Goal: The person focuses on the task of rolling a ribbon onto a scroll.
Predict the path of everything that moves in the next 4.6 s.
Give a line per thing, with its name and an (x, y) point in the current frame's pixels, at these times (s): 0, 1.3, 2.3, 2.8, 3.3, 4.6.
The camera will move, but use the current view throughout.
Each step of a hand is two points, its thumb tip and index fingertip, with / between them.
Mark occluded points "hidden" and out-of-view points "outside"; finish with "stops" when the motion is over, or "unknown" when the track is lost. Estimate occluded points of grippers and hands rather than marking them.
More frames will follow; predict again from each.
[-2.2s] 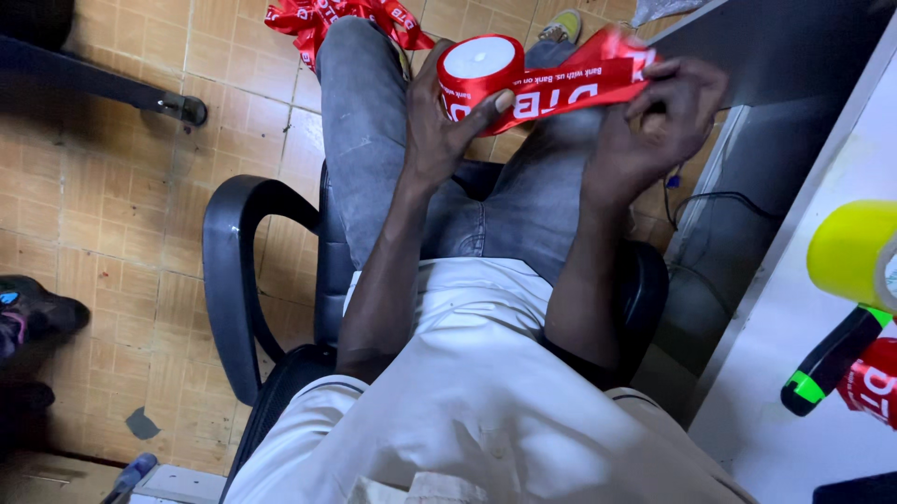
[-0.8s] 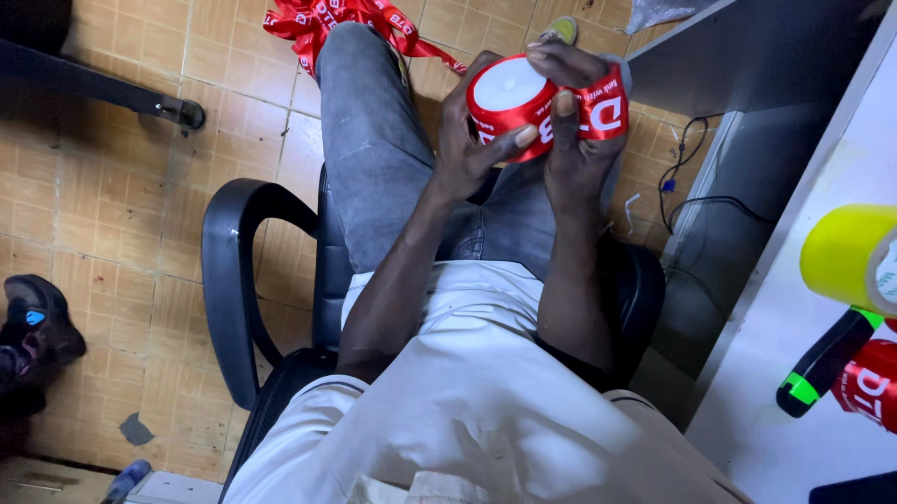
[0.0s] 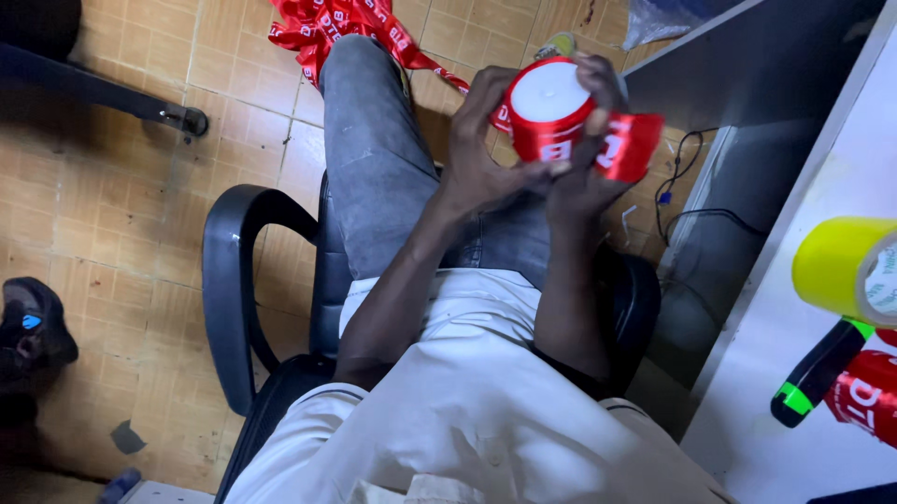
red printed ribbon on white spool: (551, 109) (514, 119) (514, 117) (518, 118) (516, 119) (523, 130)
left hand: (559, 154)/(534, 82) (541, 146)/(525, 81) (542, 139)/(524, 85) (543, 147)/(525, 81) (543, 148)/(526, 81) (534, 180)/(539, 101)
right hand: (607, 125)/(587, 82) (553, 87)/(533, 68) (556, 105)/(537, 79) (573, 108)/(546, 92) (565, 113)/(541, 92) (572, 112)/(530, 108)

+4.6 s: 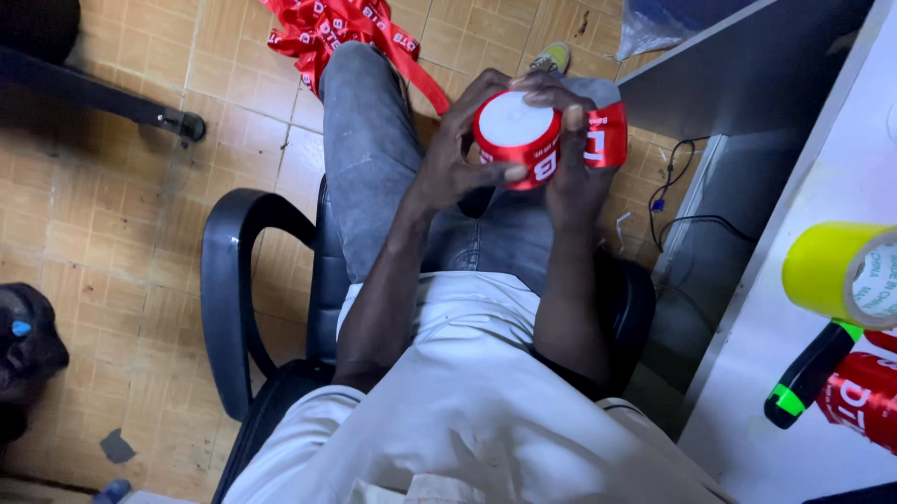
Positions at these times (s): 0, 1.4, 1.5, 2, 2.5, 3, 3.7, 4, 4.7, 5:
red printed ribbon on white spool: (517, 136) (516, 145) (513, 156) (510, 150) (514, 132) (510, 145) (514, 146) (514, 129) (504, 143) (519, 119)
left hand: (528, 184)/(533, 108) (526, 177)/(526, 120) (504, 194)/(516, 125) (521, 182)/(518, 119) (548, 171)/(522, 96) (528, 179)/(523, 114) (516, 189)/(526, 115) (535, 159)/(521, 94) (516, 170)/(515, 106) (541, 146)/(528, 92)
right hand: (565, 118)/(524, 115) (574, 120)/(535, 114) (565, 122)/(525, 125) (569, 119)/(520, 114) (572, 129)/(533, 110) (566, 126)/(545, 107) (561, 122)/(527, 119) (555, 126)/(533, 101) (555, 114)/(516, 104) (568, 116)/(546, 88)

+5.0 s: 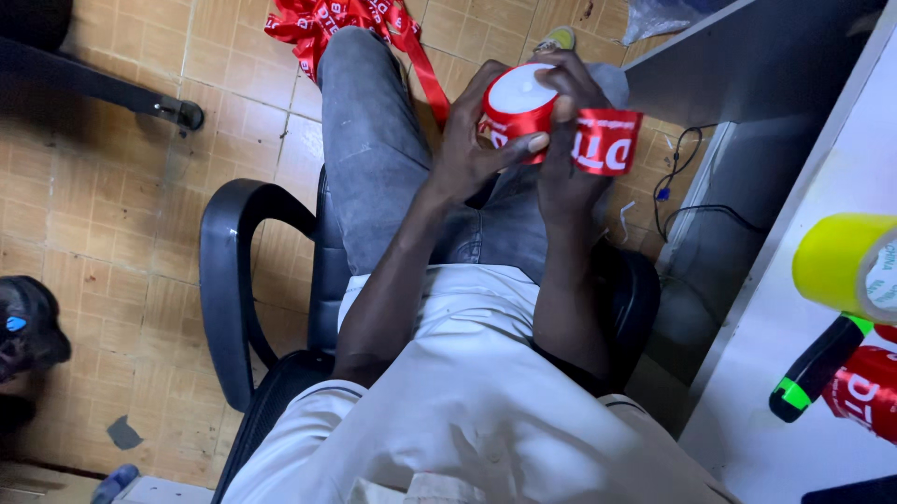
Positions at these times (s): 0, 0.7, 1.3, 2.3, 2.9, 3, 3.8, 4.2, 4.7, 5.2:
red printed ribbon on white spool: (523, 108) (518, 130) (518, 141) (504, 135) (507, 134) (523, 115) (510, 122) (520, 119) (521, 126) (501, 116)
left hand: (545, 135)/(533, 79) (531, 159)/(526, 88) (536, 173)/(529, 87) (521, 165)/(518, 94) (520, 174)/(524, 100) (528, 153)/(530, 87) (534, 147)/(518, 81) (512, 154)/(533, 91) (521, 163)/(537, 96) (533, 146)/(508, 76)
right hand: (575, 104)/(551, 75) (574, 99)/(539, 91) (580, 111)/(532, 96) (559, 118)/(531, 102) (557, 117)/(519, 103) (572, 107)/(548, 89) (554, 112)/(535, 86) (576, 105)/(547, 92) (575, 105)/(574, 94) (556, 127)/(531, 96)

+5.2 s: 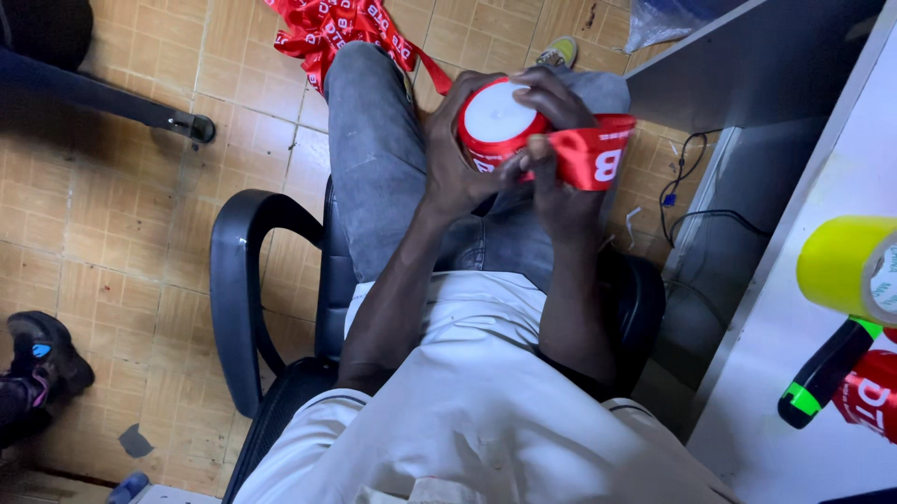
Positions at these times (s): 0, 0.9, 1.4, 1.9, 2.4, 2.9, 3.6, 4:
red printed ribbon on white spool: (502, 125) (490, 151) (489, 139) (488, 115) (486, 105) (494, 105) (497, 125) (512, 115)
left hand: (534, 153)/(509, 86) (494, 183)/(496, 103) (507, 171)/(499, 101) (508, 145)/(492, 77) (512, 136)/(497, 73) (519, 136)/(505, 73) (520, 160)/(508, 91) (522, 146)/(518, 86)
right hand: (556, 134)/(532, 105) (544, 117)/(502, 108) (544, 108)/(504, 102) (535, 102)/(500, 86) (528, 108)/(503, 81) (543, 103)/(522, 82) (535, 109)/(510, 93) (565, 98)/(543, 87)

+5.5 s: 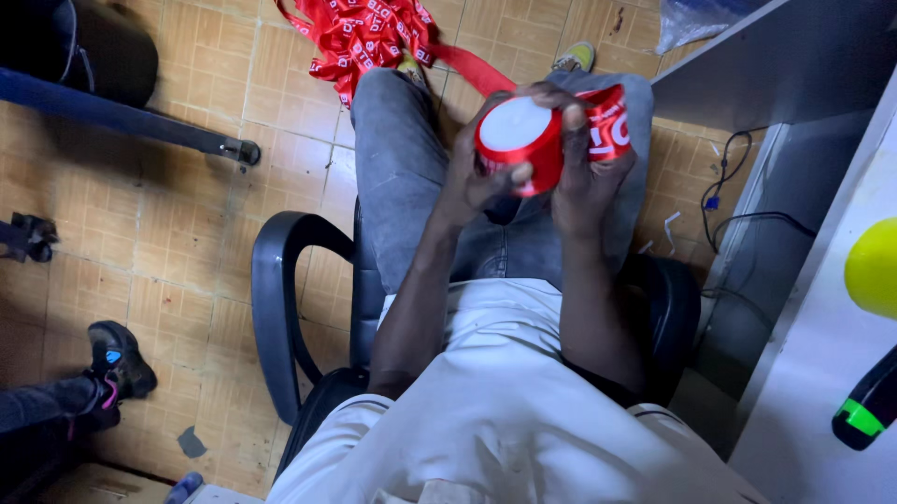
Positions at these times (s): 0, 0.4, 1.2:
left hand: (531, 179)/(528, 103) (528, 196)/(526, 129) (533, 184)/(535, 117)

